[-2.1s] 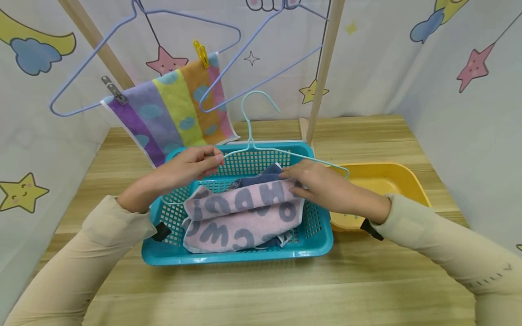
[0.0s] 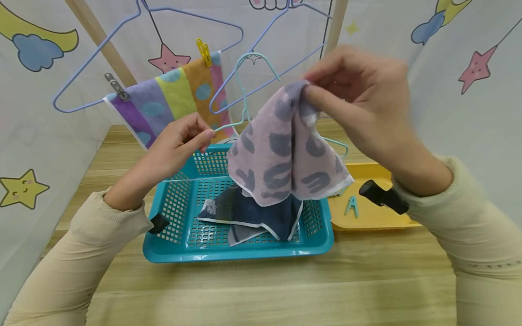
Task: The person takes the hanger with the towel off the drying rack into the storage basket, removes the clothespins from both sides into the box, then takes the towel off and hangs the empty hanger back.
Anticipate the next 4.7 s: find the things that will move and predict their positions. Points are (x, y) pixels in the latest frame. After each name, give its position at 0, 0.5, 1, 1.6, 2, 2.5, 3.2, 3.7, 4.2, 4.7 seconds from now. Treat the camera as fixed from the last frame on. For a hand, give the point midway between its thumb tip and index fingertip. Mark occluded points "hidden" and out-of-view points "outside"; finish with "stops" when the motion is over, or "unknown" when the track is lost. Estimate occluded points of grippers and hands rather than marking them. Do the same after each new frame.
mint green wire hanger: (245, 122) (241, 124) (232, 126) (207, 112) (191, 112) (166, 121) (156, 120) (160, 103) (166, 74) (175, 25)
pink towel with gray letters: (284, 152) (290, 162) (297, 171) (289, 177) (275, 200) (271, 204) stops
left hand: (208, 137) (205, 141) (193, 142) (166, 136) (146, 135) (120, 141) (114, 142) (121, 125) (130, 98) (134, 48)

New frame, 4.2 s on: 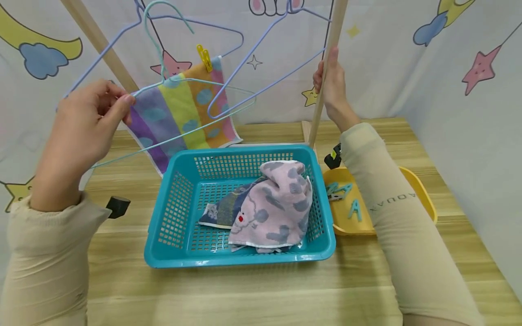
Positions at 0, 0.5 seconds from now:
mint green wire hanger: (166, 80) (174, 31)
left hand: (130, 103) (134, 54)

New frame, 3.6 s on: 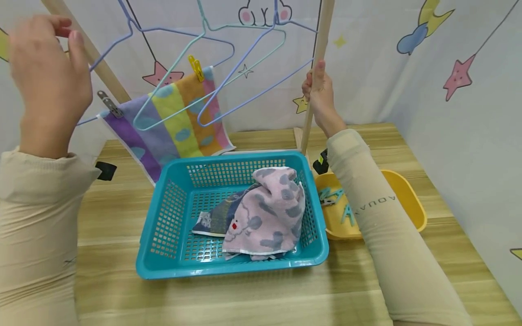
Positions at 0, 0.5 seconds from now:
left hand: (69, 28) (93, 68)

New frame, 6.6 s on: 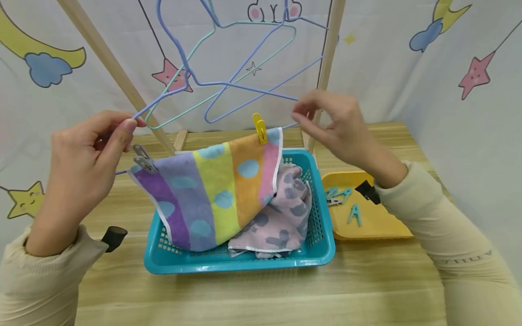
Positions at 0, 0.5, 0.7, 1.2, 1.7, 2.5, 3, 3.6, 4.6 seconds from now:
yellow clothespin: (260, 129) (259, 130) (260, 131) (264, 136) (277, 133) (343, 174) (333, 220) stops
right hand: (291, 114) (250, 123) (251, 127) (259, 129) (273, 129) (341, 153) (331, 155) (262, 144) (153, 148)

